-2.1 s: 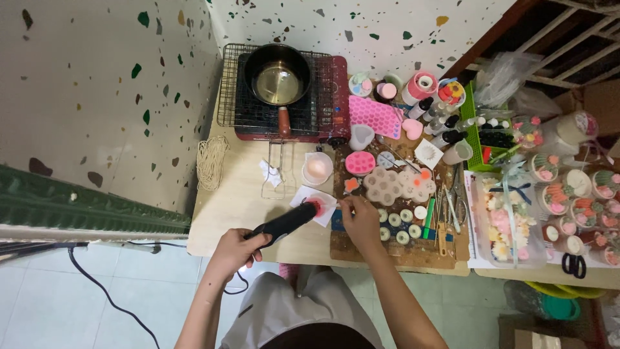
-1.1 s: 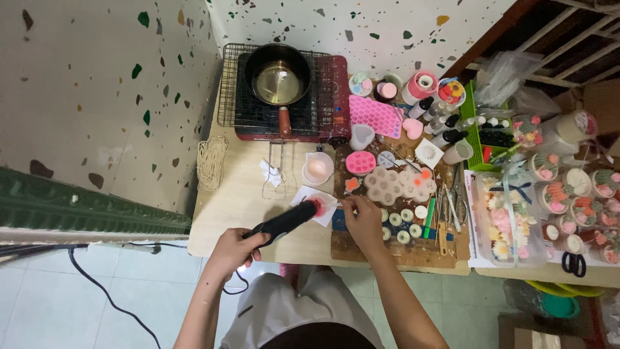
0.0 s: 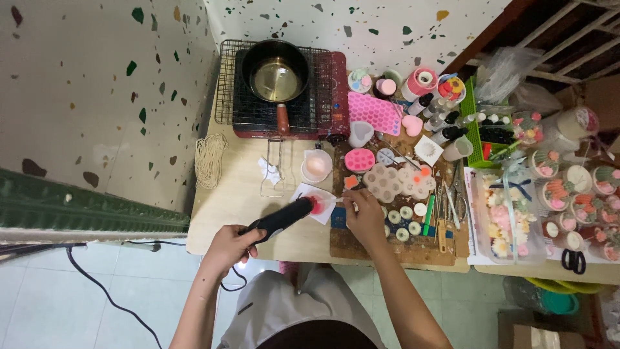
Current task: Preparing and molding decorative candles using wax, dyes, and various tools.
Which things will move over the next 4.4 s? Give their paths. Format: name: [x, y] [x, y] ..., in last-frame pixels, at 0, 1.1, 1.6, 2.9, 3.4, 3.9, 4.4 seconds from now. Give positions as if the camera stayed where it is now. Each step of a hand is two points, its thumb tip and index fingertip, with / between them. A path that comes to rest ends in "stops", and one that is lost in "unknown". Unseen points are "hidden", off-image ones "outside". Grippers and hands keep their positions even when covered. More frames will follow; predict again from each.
black heat gun with red nozzle: [277, 219] [264, 223] [275, 223] [281, 223] [281, 221] [286, 221] [286, 219]
left hand: [262, 232]/[258, 244] [239, 240]/[239, 252] [258, 238]/[255, 250] [265, 235]/[261, 248] [269, 235]/[265, 246] [282, 234]/[269, 246] [282, 233]/[268, 246]
right hand: [346, 199]/[345, 194] [345, 201]/[349, 202] [352, 198]/[356, 198] [353, 196]/[358, 198] [351, 198]/[356, 199] [341, 202]/[344, 201] [335, 204]/[340, 205]

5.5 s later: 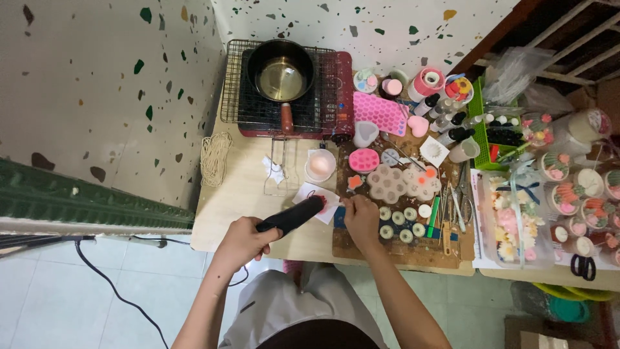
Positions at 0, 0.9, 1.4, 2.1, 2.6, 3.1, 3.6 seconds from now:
black heat gun with red nozzle: [287, 217] [268, 222] [284, 222] [289, 222] [262, 226] [214, 201] [232, 186]
left hand: [280, 232]/[271, 242] [255, 236]/[251, 248] [274, 234]/[268, 246] [277, 235]/[272, 246] [233, 259]/[238, 270] [213, 235]/[218, 238] [240, 217]/[227, 210]
right hand: [345, 200]/[349, 205] [374, 204]/[376, 204] [364, 205]/[366, 205] [362, 204]/[365, 203] [359, 203]/[361, 202] [351, 203]/[353, 203] [348, 206]/[352, 204]

